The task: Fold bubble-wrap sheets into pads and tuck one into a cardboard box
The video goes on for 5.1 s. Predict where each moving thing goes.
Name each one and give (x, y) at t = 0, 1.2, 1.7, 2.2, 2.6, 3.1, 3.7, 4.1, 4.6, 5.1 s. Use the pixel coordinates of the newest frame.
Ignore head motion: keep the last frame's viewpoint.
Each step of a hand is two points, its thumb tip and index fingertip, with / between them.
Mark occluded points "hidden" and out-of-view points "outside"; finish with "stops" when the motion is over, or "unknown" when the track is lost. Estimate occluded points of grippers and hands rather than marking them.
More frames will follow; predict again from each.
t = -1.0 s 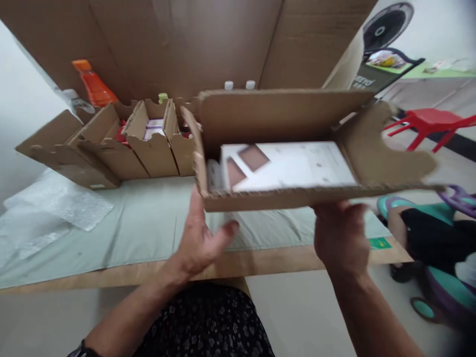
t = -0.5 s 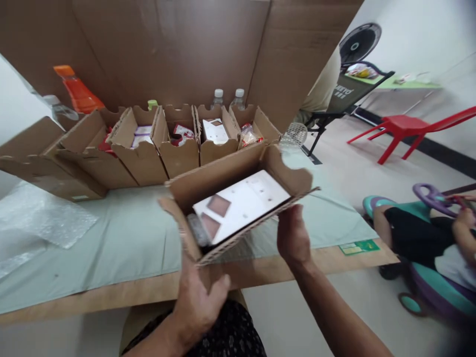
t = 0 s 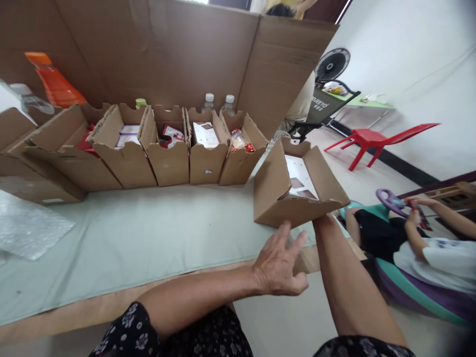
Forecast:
cardboard box holding a white carton: (296, 188) hidden hidden hidden (271, 155) stops
clear bubble-wrap sheet: (31, 228) (31, 228) (31, 228) (46, 233) (163, 249) (176, 246) (191, 240) (192, 237) (188, 239) (196, 244)
left hand: (301, 281)/(303, 234) (242, 250)/(244, 245) (105, 244)/(113, 239) (59, 230)/(60, 249) (163, 250)/(162, 266) (170, 251)/(170, 264) (164, 266)/(174, 259) (185, 254)/(183, 229) (172, 292)/(179, 254) (155, 251)/(156, 256)

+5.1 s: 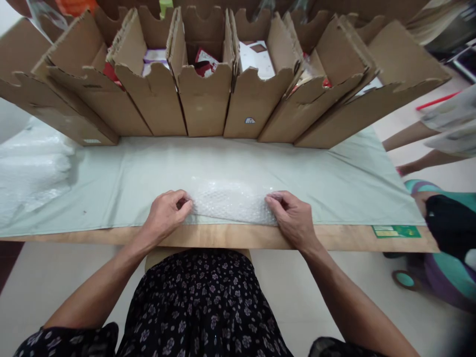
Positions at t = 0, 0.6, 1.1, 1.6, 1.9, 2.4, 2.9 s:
clear bubble-wrap sheet: (229, 202) (230, 207) (228, 212) (216, 190) (214, 193) (215, 199) (217, 190)
left hand: (189, 202)/(190, 206) (186, 194)/(185, 197) (221, 201)/(228, 184) (213, 213)/(218, 205) (211, 218)/(213, 210) (207, 206)/(209, 207) (199, 198)/(193, 185)
right hand: (268, 198)/(267, 199) (259, 207)/(259, 198) (240, 240)/(231, 231) (237, 208)/(240, 183) (232, 216)/(224, 207) (232, 203)/(227, 203) (227, 195)/(221, 197)

